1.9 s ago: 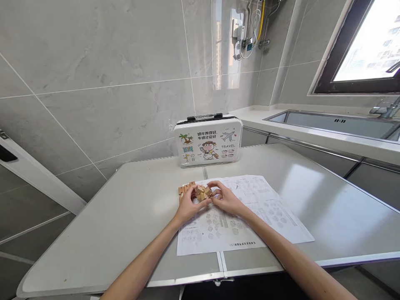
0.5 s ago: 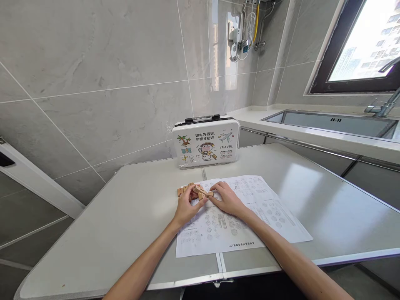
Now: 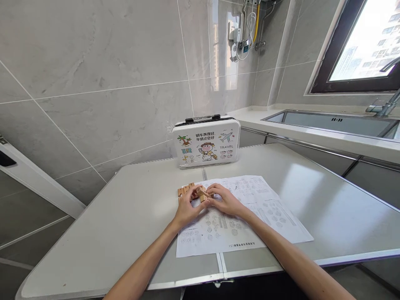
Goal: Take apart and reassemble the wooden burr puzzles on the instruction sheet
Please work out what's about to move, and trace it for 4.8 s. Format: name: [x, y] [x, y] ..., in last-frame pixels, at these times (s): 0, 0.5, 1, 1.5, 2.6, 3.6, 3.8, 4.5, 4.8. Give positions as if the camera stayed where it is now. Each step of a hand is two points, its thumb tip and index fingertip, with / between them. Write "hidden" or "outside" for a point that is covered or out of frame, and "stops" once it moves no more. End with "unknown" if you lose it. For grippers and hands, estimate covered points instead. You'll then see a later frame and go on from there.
left hand: [208, 201]/[203, 187] [204, 199]/[198, 187] [205, 201]/[197, 192] [204, 201]/[202, 187] [199, 198]/[203, 192] [215, 220]/[218, 221] stops
right hand: [207, 199]/[206, 198] [215, 189]/[215, 191] [213, 194]/[213, 193] [210, 195]/[209, 195] [212, 195]/[206, 195] [212, 200]/[207, 202] stops

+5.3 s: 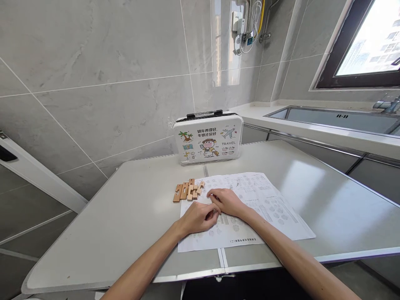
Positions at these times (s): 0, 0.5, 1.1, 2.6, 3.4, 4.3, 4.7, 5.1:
left hand: [216, 215]/[219, 216] [216, 215]/[219, 216] [215, 215]/[219, 216] [189, 187]/[191, 182] [189, 186]/[191, 185] [188, 186]/[188, 187] [190, 186]/[189, 185] [191, 187]/[189, 185]

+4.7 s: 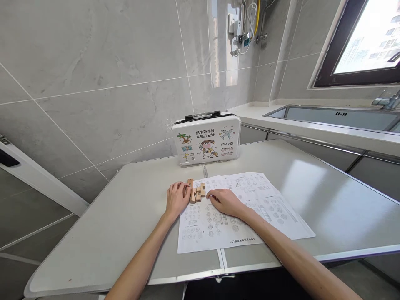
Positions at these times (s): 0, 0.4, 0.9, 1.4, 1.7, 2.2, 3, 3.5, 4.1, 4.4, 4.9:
flat slotted wooden puzzle slat: [190, 184] [189, 185] [188, 185] [187, 186] [187, 186] [187, 187] [188, 188] [186, 187] [183, 188] stops
left hand: [190, 188]/[189, 187] [191, 189]/[189, 187] [189, 189]/[188, 187] [189, 190]/[187, 190] [189, 190]/[186, 191] [189, 189]/[183, 185] [191, 190]/[176, 183] [188, 189]/[179, 189] stops

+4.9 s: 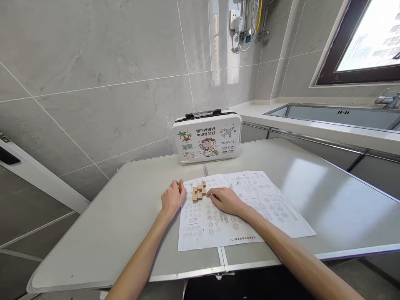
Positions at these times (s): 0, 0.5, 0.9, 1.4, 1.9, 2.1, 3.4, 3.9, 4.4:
flat slotted wooden puzzle slat: [181, 184] [183, 182] [200, 183] [210, 191] stops
flat slotted wooden puzzle slat: hidden hidden [197, 188] [203, 200] [201, 207] [203, 209] [204, 199] stops
flat slotted wooden puzzle slat: hidden hidden hidden [197, 196] [197, 196] [196, 197] [190, 205] stops
left hand: [183, 183]/[181, 188] [182, 184]/[181, 185] [195, 184]/[196, 183] [206, 194]/[207, 191] [206, 191]/[208, 188] [205, 191]/[207, 187] [199, 184]/[201, 184] [198, 185]/[201, 187] [200, 186]/[200, 188]
right hand: [213, 196]/[207, 197] [213, 196]/[207, 197] [208, 195]/[205, 198] [206, 194]/[209, 201] [209, 186]/[215, 193] [211, 184]/[216, 191] [213, 182]/[213, 187] [211, 185]/[212, 190] [210, 187]/[213, 192]

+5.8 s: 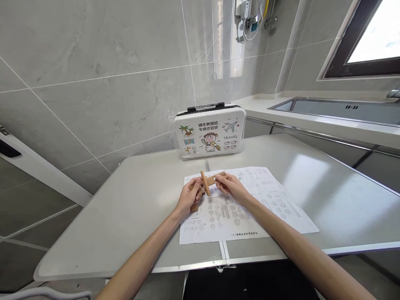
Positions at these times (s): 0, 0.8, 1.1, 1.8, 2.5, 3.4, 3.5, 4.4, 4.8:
flat slotted wooden puzzle slat: [213, 179] [212, 182] [212, 182] [209, 182] [211, 187] [209, 192] [209, 190] [211, 183] [212, 182]
flat slotted wooden puzzle slat: [205, 183] [205, 186] [205, 186] [203, 185] [209, 189] [212, 189] [212, 188] [214, 181] [214, 181]
flat slotted wooden puzzle slat: [194, 205] [195, 206] [195, 206] [193, 187] hidden hidden hidden [194, 190] [197, 190]
left hand: [202, 179]/[206, 181] [205, 184]/[205, 186] [205, 184]/[206, 186] [202, 182]/[199, 186] [212, 195]/[200, 193] [216, 199]/[207, 193] [215, 199]/[207, 193] [204, 186]/[203, 188] [209, 188]/[210, 191]
right hand: [216, 175]/[218, 184] [214, 180]/[216, 194] [214, 179]/[214, 193] [215, 175]/[213, 189] [215, 178]/[218, 193] [212, 179]/[219, 196] [213, 178]/[220, 195] [218, 173]/[223, 192] [218, 172]/[222, 190]

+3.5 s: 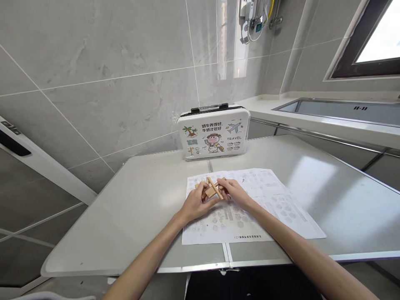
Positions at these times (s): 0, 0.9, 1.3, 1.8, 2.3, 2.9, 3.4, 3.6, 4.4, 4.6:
flat slotted wooden puzzle slat: [212, 191] [215, 183] [215, 182] [221, 176] [220, 177] [220, 177] [217, 176] stops
flat slotted wooden puzzle slat: [215, 188] [218, 182] [218, 182] [223, 176] [223, 176] stops
flat slotted wooden puzzle slat: hidden [198, 191] [201, 191] [205, 190] [209, 190] [206, 189] [207, 183] [210, 181] stops
left hand: [219, 200]/[210, 193] [208, 186]/[206, 188] [213, 189]/[213, 192] [219, 196]/[218, 203] [209, 185]/[210, 191] [206, 181]/[210, 188] [206, 182]/[208, 183] stops
right hand: [217, 178]/[223, 196] [222, 174]/[226, 193] [221, 173]/[225, 191] [228, 169]/[228, 183] [227, 169]/[227, 184] [227, 169]/[227, 184] [224, 171]/[223, 183] [222, 173]/[221, 183] [217, 182]/[217, 187] [218, 183]/[217, 189]

